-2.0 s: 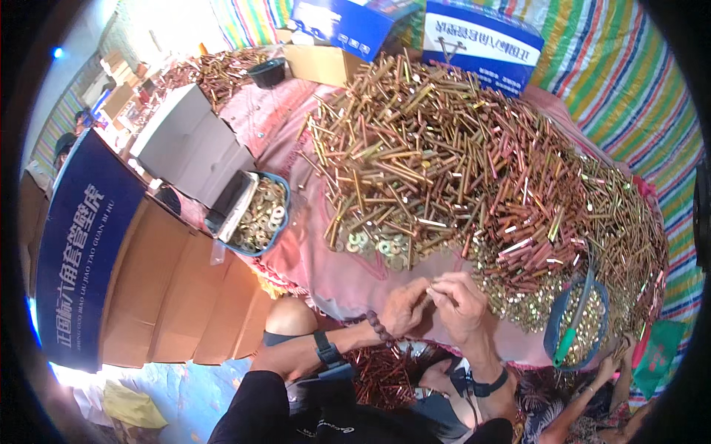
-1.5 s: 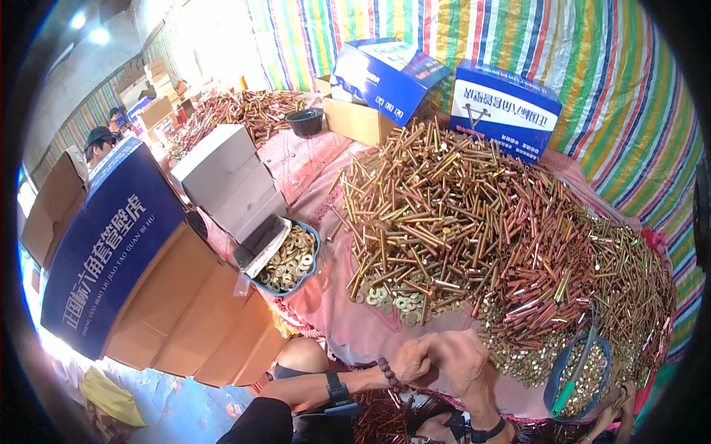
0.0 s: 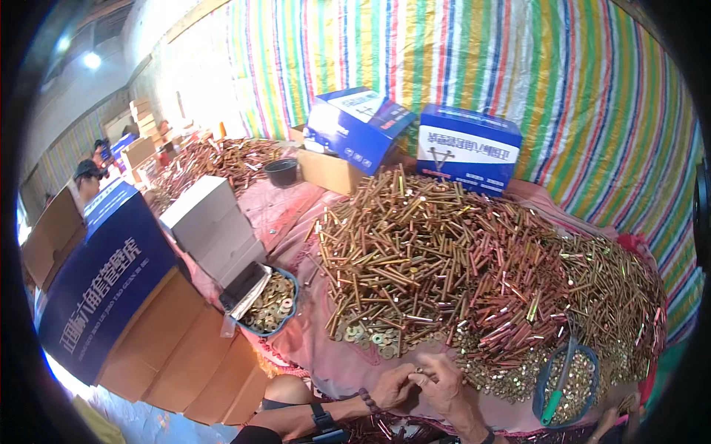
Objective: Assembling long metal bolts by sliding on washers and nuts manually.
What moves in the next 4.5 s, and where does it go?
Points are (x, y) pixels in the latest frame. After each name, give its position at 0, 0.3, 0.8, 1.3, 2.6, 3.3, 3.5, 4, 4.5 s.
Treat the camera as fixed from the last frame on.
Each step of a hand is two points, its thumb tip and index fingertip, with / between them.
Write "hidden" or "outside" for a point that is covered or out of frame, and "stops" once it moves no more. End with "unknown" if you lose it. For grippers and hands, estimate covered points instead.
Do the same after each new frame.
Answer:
long brass-colored bolt: (419, 372) (412, 381) (415, 400) hidden hidden hidden hidden hidden hidden
left hand: (415, 381)/(417, 375) (415, 381)/(417, 376) (416, 421)/(416, 407) (408, 403)/(396, 400) (411, 369)/(409, 367) (417, 372)/(418, 367) (417, 372)/(419, 366) (414, 373)/(416, 352) (416, 371)/(420, 359)
right hand: (408, 377)/(422, 364) (409, 380)/(424, 371) (416, 400)/(424, 400) (399, 356)/(410, 357) (433, 347)/(439, 345) (426, 359)/(422, 367) (424, 360)/(422, 367) (443, 339)/(450, 338) (451, 339)/(459, 343)

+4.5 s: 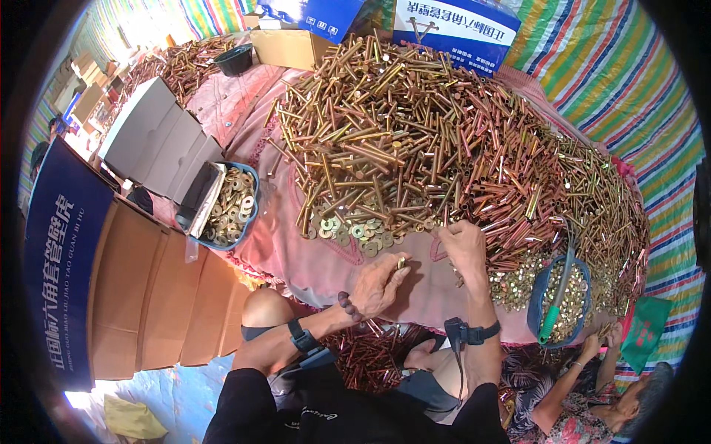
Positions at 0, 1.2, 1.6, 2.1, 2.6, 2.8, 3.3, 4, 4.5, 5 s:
small hex nut: hidden hidden hidden (421, 234) (409, 256) (408, 257) (412, 263) (418, 272) hidden hidden
left hand: (404, 270)/(407, 254) (403, 271)/(410, 251) (403, 269)/(405, 248) (404, 270)/(409, 251) (406, 270)/(409, 249) (408, 270)/(412, 249) (402, 275)/(402, 269) (394, 274)/(395, 272) (391, 273)/(387, 269) (382, 347)/(395, 332)
right hand: (439, 230)/(448, 234) (408, 263)/(425, 236) (430, 232)/(433, 223) (420, 237)/(424, 232) (410, 262)/(409, 250) (412, 262)/(410, 254) (402, 270)/(411, 261) (393, 273)/(403, 259) (388, 274)/(404, 264) (395, 303)/(413, 304)

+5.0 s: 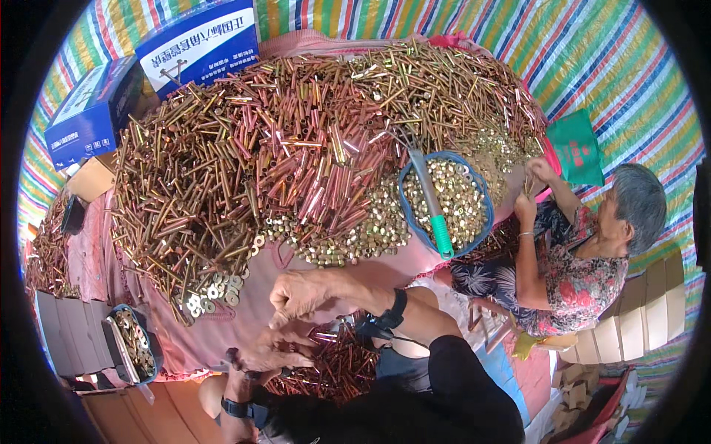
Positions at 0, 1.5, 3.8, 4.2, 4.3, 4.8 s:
left hand: (307, 368)/(311, 346) (266, 303)/(261, 288) (276, 299)/(272, 291) (274, 296)/(257, 278) (272, 296)/(256, 278) (276, 298)/(267, 287)
right hand: (275, 332)/(295, 318) (269, 293)/(277, 288) (265, 247)/(268, 228) (277, 226)/(282, 212) (272, 228)/(275, 222) (275, 292)/(269, 279)

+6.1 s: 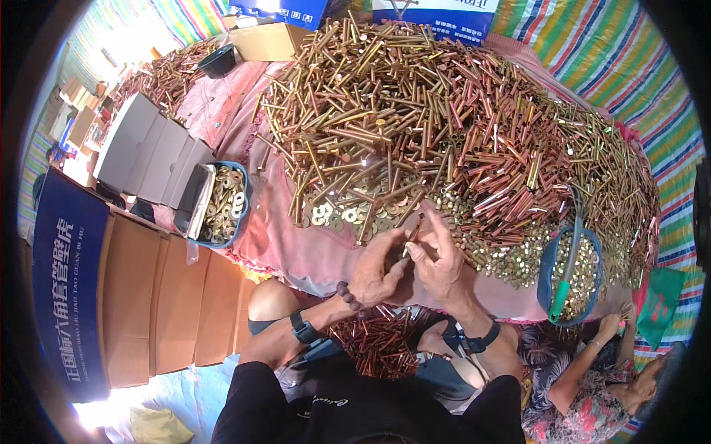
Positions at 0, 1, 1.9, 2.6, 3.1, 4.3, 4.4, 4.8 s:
long brass-colored bolt: (404, 253) (396, 247) (405, 252) (406, 253) (403, 258) (411, 260) (414, 265) (405, 281)
small hex nut: hidden (435, 200) (406, 248) (410, 252) (404, 257) (416, 259) hidden hidden
left hand: (405, 263)/(403, 230) (402, 256)/(407, 238) (406, 259)/(408, 235) (404, 262)/(416, 243) (406, 265)/(412, 248) (406, 269)/(410, 256) (406, 272)/(409, 260) (410, 303)/(404, 291)
right hand: (411, 247)/(429, 212) (430, 205)/(437, 201) (412, 251)/(408, 237) (402, 257)/(412, 244) (407, 260)/(406, 248) (397, 270)/(414, 255) (399, 275)/(416, 259) (407, 284)/(418, 281)

